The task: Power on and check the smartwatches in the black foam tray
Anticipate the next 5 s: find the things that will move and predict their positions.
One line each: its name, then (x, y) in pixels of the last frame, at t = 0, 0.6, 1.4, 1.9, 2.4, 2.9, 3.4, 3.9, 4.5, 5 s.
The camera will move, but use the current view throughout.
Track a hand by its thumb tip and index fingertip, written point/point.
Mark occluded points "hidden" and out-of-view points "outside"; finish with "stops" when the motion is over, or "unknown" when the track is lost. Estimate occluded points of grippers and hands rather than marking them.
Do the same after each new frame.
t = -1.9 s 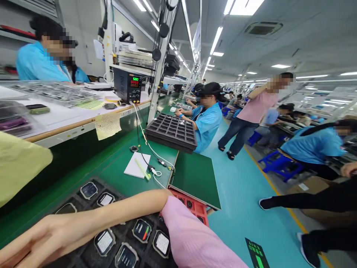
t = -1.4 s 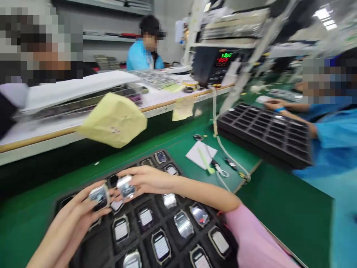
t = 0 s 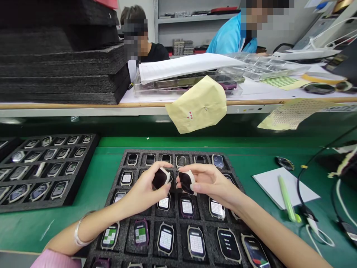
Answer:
silver-cased smartwatch: (186, 182) (187, 182) (188, 182) (191, 185) (185, 172) (186, 174) (182, 185) (186, 185) (186, 188) (188, 187)
left hand: (168, 184)/(173, 167) (166, 184)/(173, 169) (166, 182)/(172, 167) (167, 182)/(172, 167) (166, 174)/(168, 159) (165, 177)/(169, 161) (166, 185)/(172, 169) stops
right hand: (191, 186)/(180, 169) (192, 187)/(180, 171) (191, 188)/(181, 171) (195, 191)/(184, 173) (189, 171)/(179, 156) (187, 173)/(179, 158) (188, 190)/(177, 171) (191, 190)/(180, 172) (193, 194)/(182, 178) (194, 193)/(182, 175)

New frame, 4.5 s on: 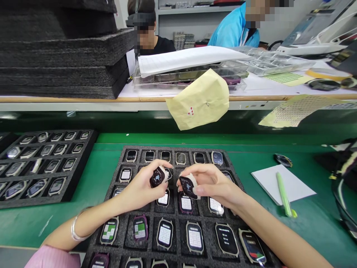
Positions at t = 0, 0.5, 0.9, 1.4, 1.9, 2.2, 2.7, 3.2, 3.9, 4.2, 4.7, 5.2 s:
silver-cased smartwatch: (158, 176) (158, 177) (158, 176) (158, 177) (160, 169) (161, 172) (162, 173) (164, 176) (170, 180) (167, 173) (163, 174) (162, 175)
silver-cased smartwatch: (189, 186) (190, 185) (190, 185) (191, 187) (184, 173) (184, 173) (185, 175) (205, 181) stops
silver-cased smartwatch: (217, 159) (217, 159) (217, 159) (217, 159) (217, 159) (217, 159) (217, 159) (217, 159) (211, 158) (196, 157) (188, 169) (187, 176)
left hand: (165, 182)/(172, 168) (165, 183)/(172, 168) (166, 183)/(172, 169) (165, 183)/(171, 168) (163, 171)/(167, 158) (162, 175)/(168, 160) (165, 179)/(169, 161) (169, 180)/(171, 162) (175, 186)/(183, 170) (176, 178)/(178, 157) (173, 178)/(173, 154) (170, 179)/(175, 159)
right hand: (194, 192)/(182, 175) (195, 190)/(183, 172) (195, 190)/(183, 172) (196, 191)/(184, 173) (188, 170)/(177, 156) (188, 173)/(177, 156) (184, 181)/(177, 158) (204, 189)/(198, 171) (205, 156)/(207, 155) (193, 152)/(188, 147) (190, 169)/(181, 156) (193, 177)/(180, 162)

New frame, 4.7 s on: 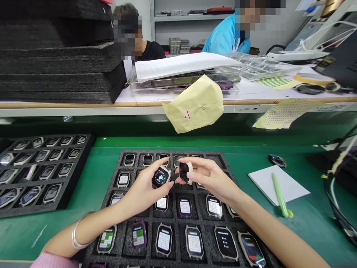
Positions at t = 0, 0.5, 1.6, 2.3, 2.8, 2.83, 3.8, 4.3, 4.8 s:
silver-cased smartwatch: (161, 177) (159, 179) (159, 179) (158, 178) (158, 173) (157, 173) (162, 177) (177, 178) (190, 178)
silver-cased smartwatch: (185, 172) (184, 179) (185, 178) (185, 179) (182, 171) (182, 171) (186, 181) (218, 162) hidden
left hand: (171, 181)/(170, 157) (168, 183)/(172, 162) (167, 184)/(173, 165) (166, 182)/(171, 164) (158, 174)/(164, 158) (158, 175)/(164, 158) (164, 183)/(170, 162) (187, 177)/(184, 166) (190, 185)/(193, 169)
right hand: (186, 172)/(178, 159) (190, 180)/(177, 165) (187, 180)/(176, 163) (189, 180)/(177, 164) (185, 172)/(175, 156) (184, 172)/(175, 155) (187, 193)/(175, 161) (216, 166)/(214, 153) (198, 162)/(194, 160)

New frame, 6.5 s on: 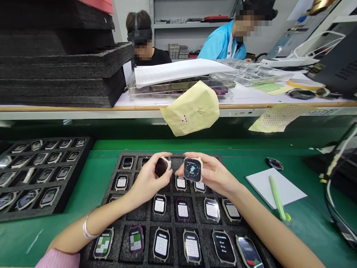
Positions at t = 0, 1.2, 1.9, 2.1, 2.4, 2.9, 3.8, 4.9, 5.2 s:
silver-cased smartwatch: (192, 170) (188, 170) (191, 172) (189, 169) (185, 167) (185, 168) (182, 178) stops
silver-cased smartwatch: (162, 167) (162, 169) (160, 170) (159, 164) (161, 165) (159, 169) (156, 177) stops
left hand: (171, 169)/(171, 154) (169, 172)/(172, 157) (168, 173)/(171, 158) (168, 168)/(168, 155) (167, 167)/(166, 155) (160, 172)/(165, 157) (164, 183)/(169, 166) stops
right hand: (200, 170)/(184, 153) (192, 171)/(180, 157) (195, 171)/(183, 158) (194, 168)/(181, 155) (188, 163)/(178, 154) (187, 168)/(179, 152) (184, 183)/(175, 166) (188, 180)/(176, 166) (188, 181)/(176, 167)

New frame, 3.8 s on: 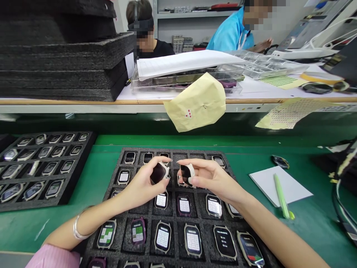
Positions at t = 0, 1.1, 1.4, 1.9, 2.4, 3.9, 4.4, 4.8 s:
silver-cased smartwatch: (187, 174) (188, 175) (188, 176) (191, 178) (186, 165) (198, 165) (199, 159) (200, 160)
silver-cased smartwatch: (159, 173) (159, 174) (159, 173) (159, 174) (161, 169) (165, 170) (176, 167) (185, 156)
left hand: (167, 178)/(172, 162) (165, 178)/(171, 163) (165, 178)/(171, 163) (166, 179)/(171, 165) (170, 179)/(169, 157) (171, 170)/(173, 158) (186, 177)/(183, 155) (194, 157)/(190, 148)
right hand: (188, 180)/(178, 162) (192, 176)/(180, 162) (192, 177)/(180, 163) (195, 181)/(182, 165) (189, 161)/(179, 152) (196, 173)/(191, 157) (200, 164)/(195, 150) (207, 168)/(200, 159)

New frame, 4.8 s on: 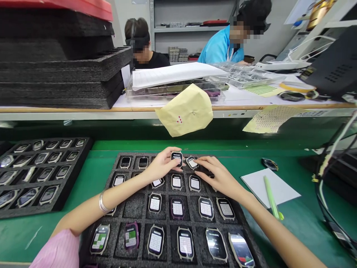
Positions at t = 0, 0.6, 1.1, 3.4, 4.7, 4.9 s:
silver-cased smartwatch: (192, 163) (192, 163) (192, 156) stops
silver-cased smartwatch: (176, 159) (177, 160) hidden hidden (170, 153) (170, 153)
silver-cased smartwatch: (155, 159) (155, 159) (155, 159) (180, 164) (173, 165) (172, 165)
silver-cased smartwatch: (143, 162) (143, 162) (142, 163) hidden (153, 164) (153, 163)
left hand: (184, 160)/(182, 151) (180, 168)/(181, 156) (147, 159)/(145, 160) unknown
right hand: (198, 170)/(192, 162) (202, 173)/(195, 165) (166, 164)/(160, 161) (184, 164)/(171, 152) (177, 167)/(167, 156) (176, 166)/(167, 155)

